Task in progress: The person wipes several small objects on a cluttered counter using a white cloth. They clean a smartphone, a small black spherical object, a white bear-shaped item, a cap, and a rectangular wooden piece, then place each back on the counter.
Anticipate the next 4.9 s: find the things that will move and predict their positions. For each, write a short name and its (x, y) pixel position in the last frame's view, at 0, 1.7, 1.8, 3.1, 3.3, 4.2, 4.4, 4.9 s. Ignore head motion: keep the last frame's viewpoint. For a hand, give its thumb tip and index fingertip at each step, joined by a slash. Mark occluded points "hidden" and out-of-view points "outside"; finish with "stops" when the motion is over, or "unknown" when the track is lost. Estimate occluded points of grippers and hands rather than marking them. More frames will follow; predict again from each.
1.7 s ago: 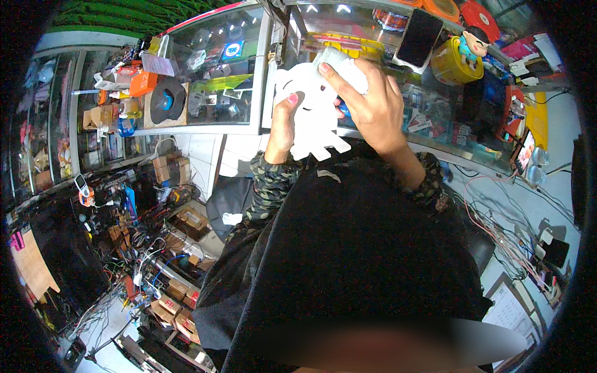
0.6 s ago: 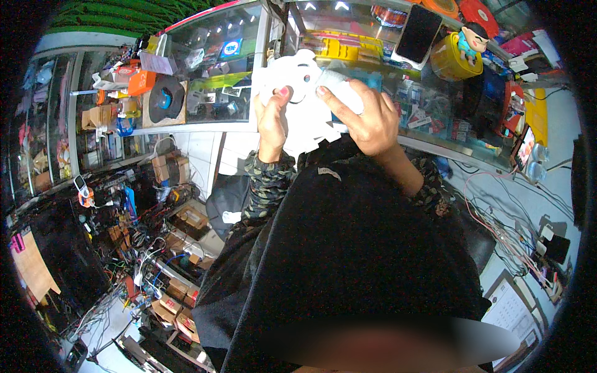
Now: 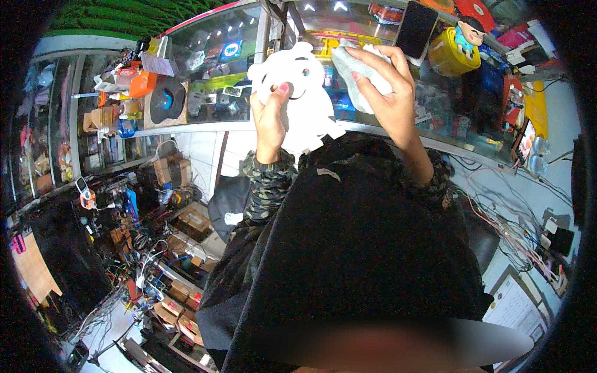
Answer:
white bear-shaped phone stand: (298, 96) (320, 88) (321, 88) (315, 79) (313, 77) (283, 82) (304, 67) (350, 20)
white cloth: (359, 75) (363, 69) (362, 69) (356, 70) (346, 86) (448, 104) stops
left hand: (280, 84)/(289, 75) (314, 91)/(316, 78) (314, 90)/(315, 77) (307, 83)/(305, 71) (308, 85)/(306, 76) (288, 69)/(251, 56) (317, 60)/(265, 40) (374, 30)/outside
right hand: (359, 78)/(351, 53) (339, 81)/(350, 65) (340, 81)/(351, 64) (351, 89)/(339, 72) (357, 102)/(335, 95) (439, 114)/(452, 97) (434, 114)/(452, 100) (436, 114)/(447, 96)

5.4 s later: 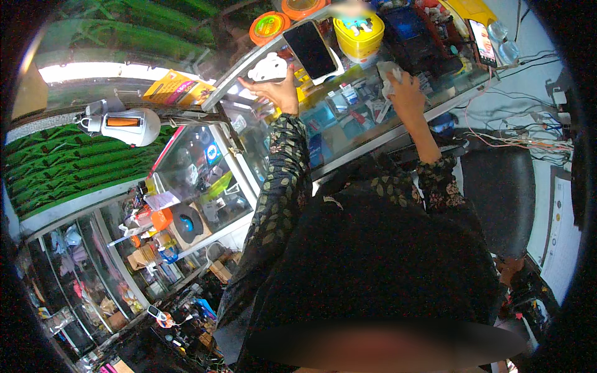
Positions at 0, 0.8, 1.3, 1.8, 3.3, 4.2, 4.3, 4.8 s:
white bear-shaped phone stand: (269, 69) (285, 76) stops
white cloth: (389, 77) (346, 104) (248, 109) (257, 112) (303, 167) (226, 207) (238, 209) (251, 203)
rectangular wooden board: (190, 229) (190, 229) (190, 229) (190, 229) (190, 229) (190, 229) (190, 229) (201, 219)
left hand: (291, 66)/(237, 78) (257, 181)/(236, 180) (265, 238)/(252, 242) (223, 230)/(218, 227) (255, 153)/(254, 145) (245, 248)/(247, 245) (238, 246)/(240, 244) (189, 235)/(187, 238)
right hand: (390, 97)/(388, 73) (358, 115)/(344, 105) (261, 113)/(244, 108) (271, 124)/(258, 116) (307, 176)/(288, 164) (241, 207)/(224, 209) (254, 208)/(236, 211) (267, 203)/(246, 204)

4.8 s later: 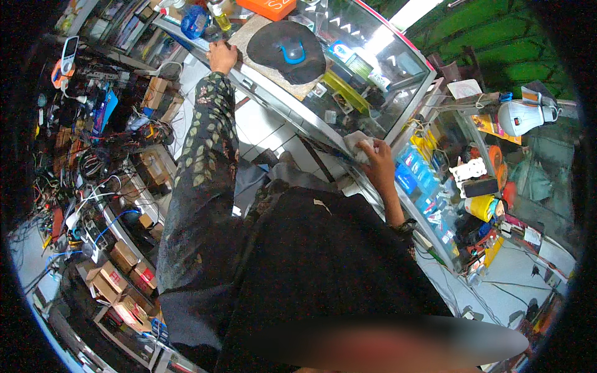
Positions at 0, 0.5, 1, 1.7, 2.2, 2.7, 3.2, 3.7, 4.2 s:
white cloth: (357, 145) (358, 137) (359, 137) hidden hidden hidden (374, 130) stops
rectangular wooden board: (278, 62) (289, 65) (297, 78) (312, 111) (318, 115) (311, 105) (276, 92) (222, 102) (178, 109)
black mouse pad: (286, 52) (299, 57) (310, 68) (325, 101) (331, 103) (324, 94) (351, 74) (353, 72) (356, 73)
black and blue computer mouse: (291, 51) (305, 55) (317, 65) (335, 97) (341, 104) (334, 91) (366, 71) stops
left hand: (234, 44)/(224, 41) (244, 39)/(226, 50) (249, 66)/(255, 70) (255, 97)/(263, 95) (260, 100)/(268, 98) (257, 94)/(263, 95) (224, 101)/(232, 102) (176, 134)/(183, 129) (155, 144)/(157, 141)
right hand: (365, 164)/(361, 144) (359, 155)/(362, 134) (360, 156)/(363, 135) (359, 99)/(369, 91) (349, 87)/(358, 80) (328, 103)/(336, 67) (360, 72)/(370, 57) (373, 76)/(388, 69) (373, 138)/(382, 124)

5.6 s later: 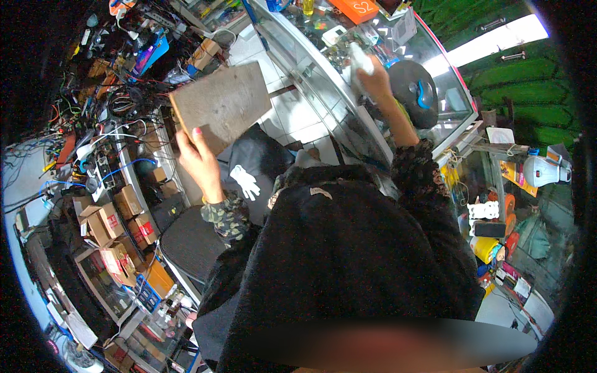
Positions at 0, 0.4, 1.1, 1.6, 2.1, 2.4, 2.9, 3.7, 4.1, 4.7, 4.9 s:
white cloth: (359, 61) (313, 29) (369, 131) (405, 188) (436, 190) stops
rectangular wooden board: (222, 106) (241, 127) (253, 115) (280, 98) (322, 93) (326, 73) (320, 64) stops
black mouse pad: (414, 93) (414, 93) (414, 93) (414, 93) (414, 93) (414, 93) (407, 94) (407, 84) stops
black and blue computer mouse: (424, 94) (424, 94) (424, 94) (424, 94) (424, 94) (424, 94) (421, 95) (419, 82) (416, 87) (410, 88) (405, 88)
left hand: (195, 129)/(192, 131) (215, 142)/(213, 147) (221, 128)/(218, 130) (218, 135)/(223, 134) (260, 98)/(265, 101) (267, 65)/(271, 67) (271, 47)/(275, 47) (274, 39)/(277, 41) unknown
right hand: (354, 69)/(357, 58) (324, 37)/(316, 23) (377, 138)/(364, 124) (407, 192)/(402, 177) (422, 188)/(437, 179) (425, 140)/(441, 134) (413, 95)/(438, 96) (404, 89)/(417, 78) (387, 92)/(409, 81) (382, 99)/(402, 86) (385, 97)/(397, 87)

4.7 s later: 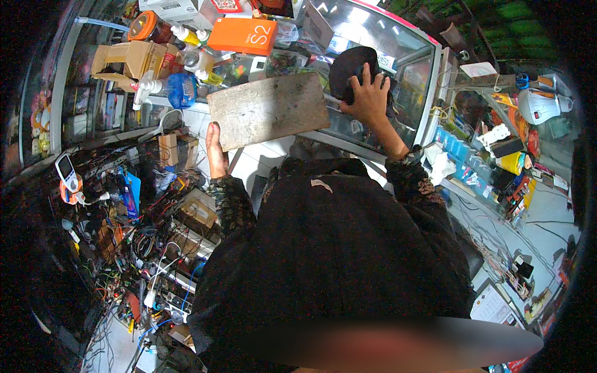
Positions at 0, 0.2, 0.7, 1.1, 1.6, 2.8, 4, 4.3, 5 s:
white cloth: (438, 163) (438, 163) (438, 163) (438, 163) (438, 163) (438, 163) (439, 156) (438, 155) (415, 126)
rectangular wooden board: (269, 110) (267, 110) (269, 109) (271, 106) (281, 98) (285, 93) (299, 97) stops
black mouse pad: (355, 76) (354, 77) (353, 76) (354, 74) (370, 71) (277, 89) (314, 104) stops
black and blue computer mouse: (364, 82) (359, 85) (360, 88) (362, 88) hidden hidden hidden hidden (320, 104)
acrylic QR code sign: (316, 27) (316, 27) (316, 27) (316, 27) (316, 27) (316, 27) (321, 25) (385, 69) (400, 136)
left hand: (214, 124)/(216, 118) (213, 125)/(217, 118) (214, 124)/(220, 118) (218, 121)/(223, 116) (233, 110)/(225, 105) (249, 106)/(243, 100) (324, 22)/(307, 9) (373, 68)/(364, 55) (398, 147)/(395, 125)
right hand: (345, 104)/(355, 78) (346, 99)/(351, 82) (347, 99)/(357, 87) (352, 97)/(356, 85) (380, 87)/(384, 79) (286, 109)/(281, 75) (425, 161)/(438, 147) (422, 169)/(431, 149) (398, 125)/(395, 112)

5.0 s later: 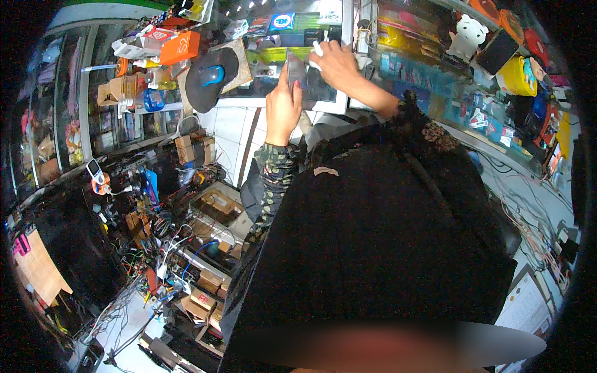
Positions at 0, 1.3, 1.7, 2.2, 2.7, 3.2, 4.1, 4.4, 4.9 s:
white cloth: (318, 56) (305, 75) (332, 96) (325, 79) (308, 69) (324, 87) (318, 93) (326, 123) (336, 114)
acrylic QR code sign: (295, 71) (293, 77) (294, 77) (285, 78) (294, 78) (296, 79) (271, 114) (257, 111) (229, 105)
left hand: (298, 83)/(286, 63) (305, 81)/(291, 65) (290, 86)/(280, 76) (313, 105)/(251, 62) (322, 98)/(288, 68) (321, 98)/(288, 67) (324, 135)/(269, 72) (318, 119)/(248, 72) (217, 138)/(239, 70)
right hand: (324, 66)/(314, 54) (306, 86)/(304, 69) (335, 100)/(320, 87) (318, 62)/(311, 52) (310, 78)/(295, 64) (331, 94)/(321, 90) (318, 78)/(305, 62) (321, 96)/(306, 80) (349, 81)/(329, 64)

